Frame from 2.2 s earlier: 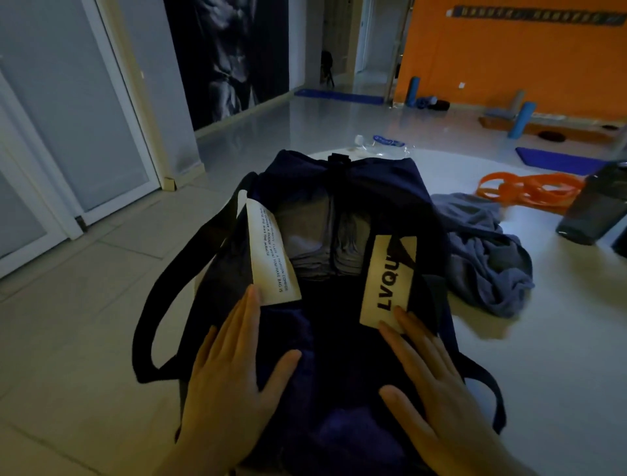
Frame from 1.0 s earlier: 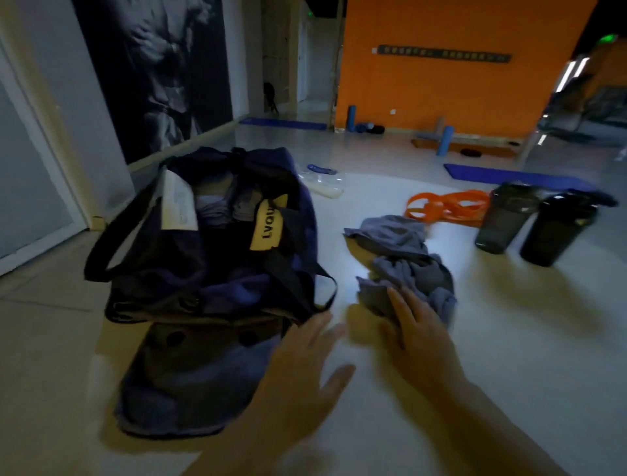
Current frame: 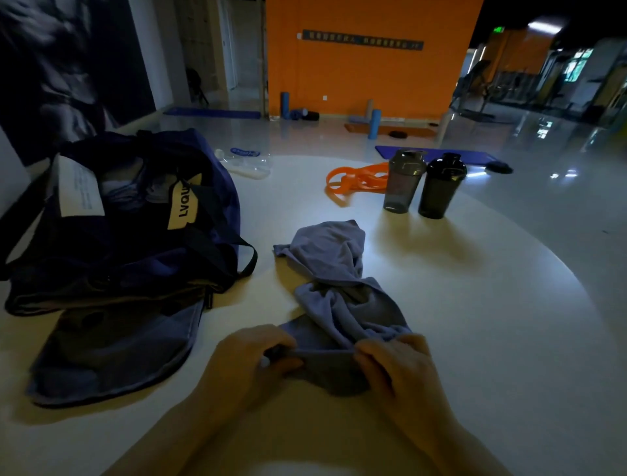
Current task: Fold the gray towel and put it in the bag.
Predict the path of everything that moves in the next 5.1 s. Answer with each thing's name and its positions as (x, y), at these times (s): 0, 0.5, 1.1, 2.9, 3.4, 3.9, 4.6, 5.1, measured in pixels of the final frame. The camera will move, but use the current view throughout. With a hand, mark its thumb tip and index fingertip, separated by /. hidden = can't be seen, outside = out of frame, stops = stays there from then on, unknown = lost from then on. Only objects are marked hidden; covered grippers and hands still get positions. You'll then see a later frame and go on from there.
gray yoga towel: (341, 304) (342, 306) (322, 331) (334, 337) (346, 337) (368, 222) outside outside
right hand: (358, 352)/(353, 349) (404, 328)/(396, 321) (419, 278)/(407, 275) unknown

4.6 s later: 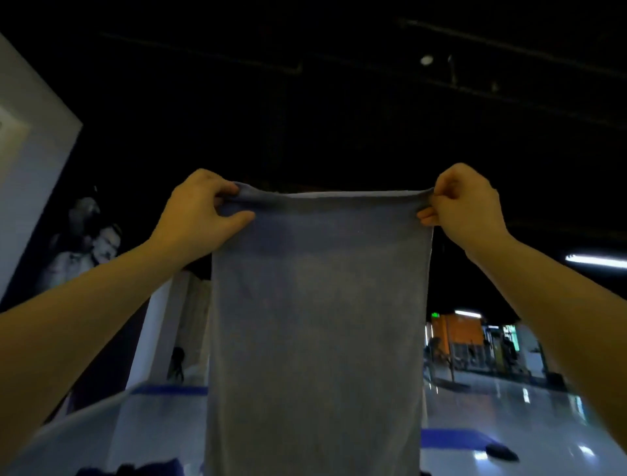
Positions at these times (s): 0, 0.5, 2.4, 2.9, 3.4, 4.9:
gray yoga towel: (318, 343) (362, 274) outside outside outside outside
left hand: (251, 215)/(236, 186) (294, 156)/(254, 82) unknown
right hand: (440, 194)/(436, 191) (413, 143)/(437, 88) outside unknown

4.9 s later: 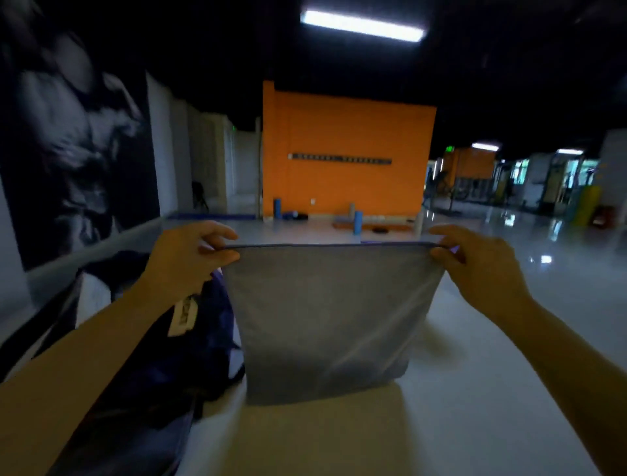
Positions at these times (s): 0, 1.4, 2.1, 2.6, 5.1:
gray yoga towel: (328, 319) (401, 387) outside outside hidden
left hand: (238, 251)/(237, 239) (201, 151)/(202, 130) (290, 380)/(287, 357) (264, 375)/(272, 354) unknown
right hand: (434, 248)/(427, 233) outside (392, 375)/(391, 378) (367, 393)/(378, 367) unknown

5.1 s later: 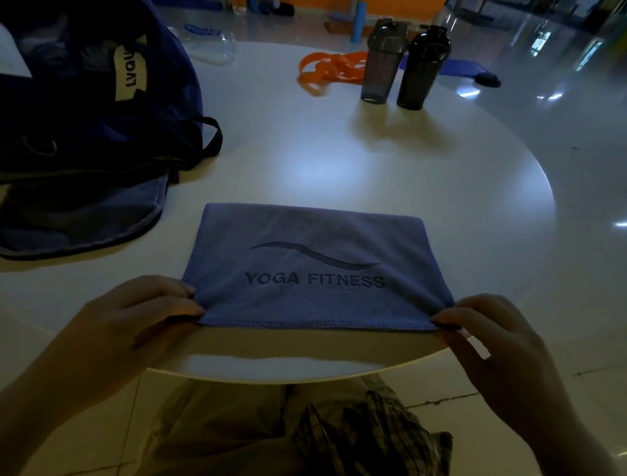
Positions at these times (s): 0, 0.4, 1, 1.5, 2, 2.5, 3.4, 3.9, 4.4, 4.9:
gray yoga towel: hidden hidden (332, 218) (336, 244) (324, 258) (305, 256) (372, 252) (388, 254) (389, 253) (377, 278)

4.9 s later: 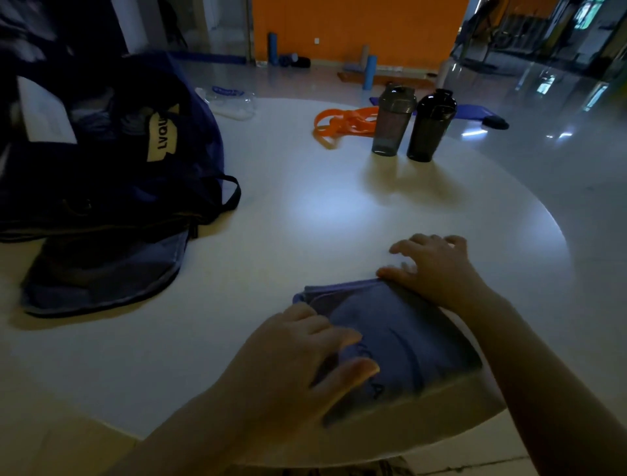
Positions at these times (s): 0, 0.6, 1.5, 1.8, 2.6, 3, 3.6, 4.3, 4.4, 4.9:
gray yoga towel: (390, 345) (376, 350) (390, 377) (391, 360) (351, 354) (323, 330) (236, 273) (74, 175) (75, 178) (91, 238)
left hand: (372, 356)/(364, 346) (354, 340)/(350, 277) (395, 329)/(381, 261) (389, 363)/(385, 277) (342, 412)/(343, 269) (270, 327)/(249, 242) (229, 273)/(229, 223) (90, 170)/(71, 146) (93, 171)/(72, 146) (111, 237)/(85, 193)
right hand: (379, 267)/(393, 251) (405, 291)/(406, 280) (363, 281)/(353, 271) (411, 327)/(441, 296) (358, 346)/(383, 294) (303, 323)/(322, 260) (228, 270)/(254, 193) (144, 167)/(160, 143) (151, 174)/(162, 145) (199, 233)/(202, 186)

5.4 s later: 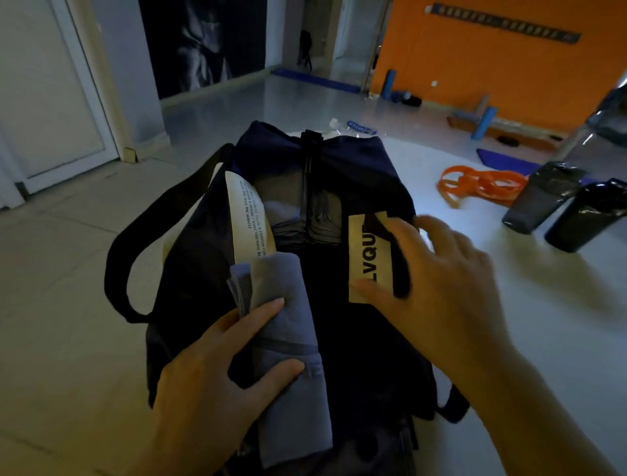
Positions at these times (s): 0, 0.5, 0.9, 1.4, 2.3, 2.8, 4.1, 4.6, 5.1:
gray yoga towel: (286, 353) (281, 350) (327, 275) (363, 227) (370, 215) (372, 208) (380, 224) (370, 219) (370, 219)
navy duffel bag: (294, 294) (295, 296) (310, 285) (317, 266) (319, 278) (313, 278) (325, 256) (334, 270) (329, 271)
left hand: (306, 382)/(287, 283) (301, 374)/(278, 274) (354, 245)/(344, 199) (362, 174)/(364, 166) (352, 198)/(347, 178) (352, 198)/(339, 176) (403, 207)/(395, 180) (335, 169)/(310, 157) (348, 208)/(330, 177)
right hand: (355, 274)/(395, 220) (386, 238)/(385, 194) (451, 154)/(439, 130) (448, 168)/(443, 144) (451, 179)/(450, 155) (450, 174)/(444, 153) (487, 136)/(485, 108) (481, 144)/(483, 116) (463, 146)/(460, 118)

